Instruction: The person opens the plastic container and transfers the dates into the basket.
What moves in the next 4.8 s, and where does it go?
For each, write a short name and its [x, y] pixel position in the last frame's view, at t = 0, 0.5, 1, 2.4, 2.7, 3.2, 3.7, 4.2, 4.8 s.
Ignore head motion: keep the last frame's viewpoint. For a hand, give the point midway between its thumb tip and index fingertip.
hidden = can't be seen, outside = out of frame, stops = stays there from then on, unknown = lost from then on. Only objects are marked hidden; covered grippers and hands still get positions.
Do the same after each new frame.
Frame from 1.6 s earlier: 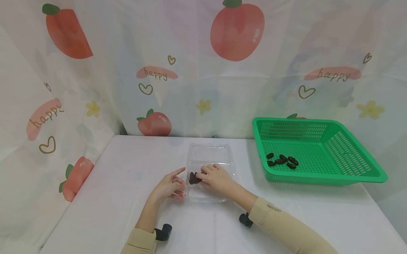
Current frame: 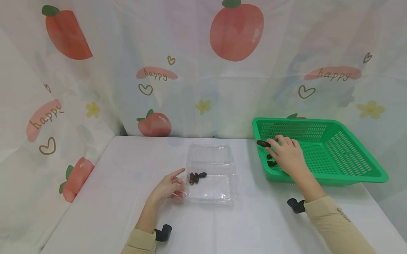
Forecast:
dark brown date: [263, 144] [282, 143] [295, 147] [306, 156] [298, 158] stops
right hand: [273, 146] [292, 145] [304, 148] [313, 155] [314, 154] [305, 144] [274, 140] [246, 150] [220, 165]

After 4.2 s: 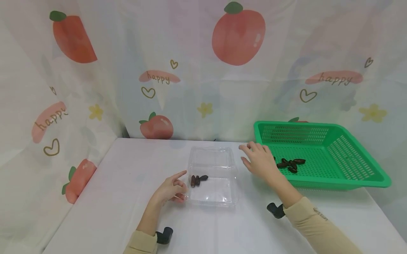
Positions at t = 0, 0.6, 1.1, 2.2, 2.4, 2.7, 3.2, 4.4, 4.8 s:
blackish date: [203, 178] [203, 178] [203, 178] [204, 178] [204, 177] [204, 178] [204, 179] [222, 163] [240, 157]
right hand: [248, 153] [222, 167] [214, 175] [213, 178] [213, 178] [214, 177] [214, 178] [232, 164] [249, 158]

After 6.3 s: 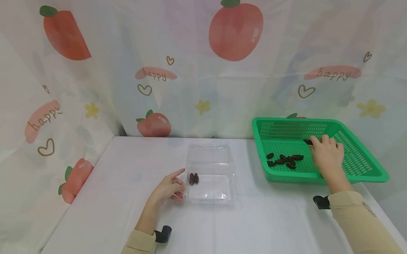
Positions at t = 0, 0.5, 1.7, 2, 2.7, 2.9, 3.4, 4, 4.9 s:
blackish date: [308, 142] [315, 148] [311, 167] stops
right hand: [316, 143] [322, 147] [313, 159] [314, 156] [301, 139] [283, 139] [245, 153] [219, 172] [205, 179]

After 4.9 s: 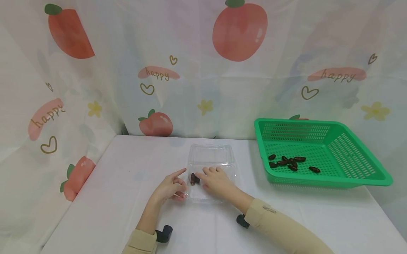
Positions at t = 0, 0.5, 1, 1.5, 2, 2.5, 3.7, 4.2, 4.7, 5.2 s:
dark brown date: [198, 180] [200, 182] [201, 183] [203, 179] [218, 167] [241, 153] [301, 147] [311, 152] [311, 156] [316, 165]
right hand: [206, 179] [208, 180] [210, 182] [213, 178] [228, 168] [251, 155] [308, 148] [318, 151] [319, 154] [320, 157]

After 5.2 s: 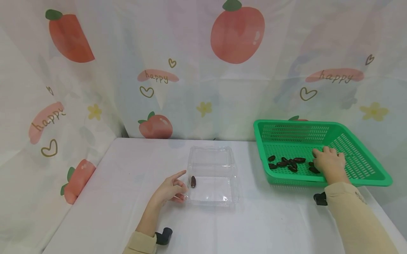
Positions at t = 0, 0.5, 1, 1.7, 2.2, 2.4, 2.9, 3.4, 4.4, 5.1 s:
reddish-brown date: [193, 181] [193, 181] [193, 181] [193, 181] [193, 181] [193, 181] [193, 181] [194, 181] [195, 178] [198, 174]
right hand: [319, 157] [318, 147] [292, 139] [251, 150] [228, 165] [220, 169] [207, 178] [202, 183] [208, 181] [210, 177]

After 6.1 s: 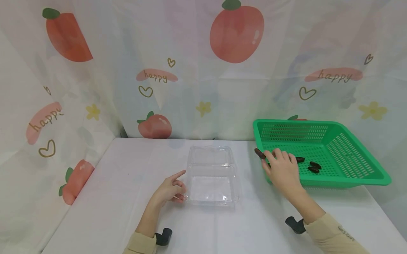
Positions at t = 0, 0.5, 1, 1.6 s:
reddish-brown date: [260, 154] [293, 149] [304, 151] [305, 157]
right hand: [271, 158] [302, 153] [314, 154] [314, 158]

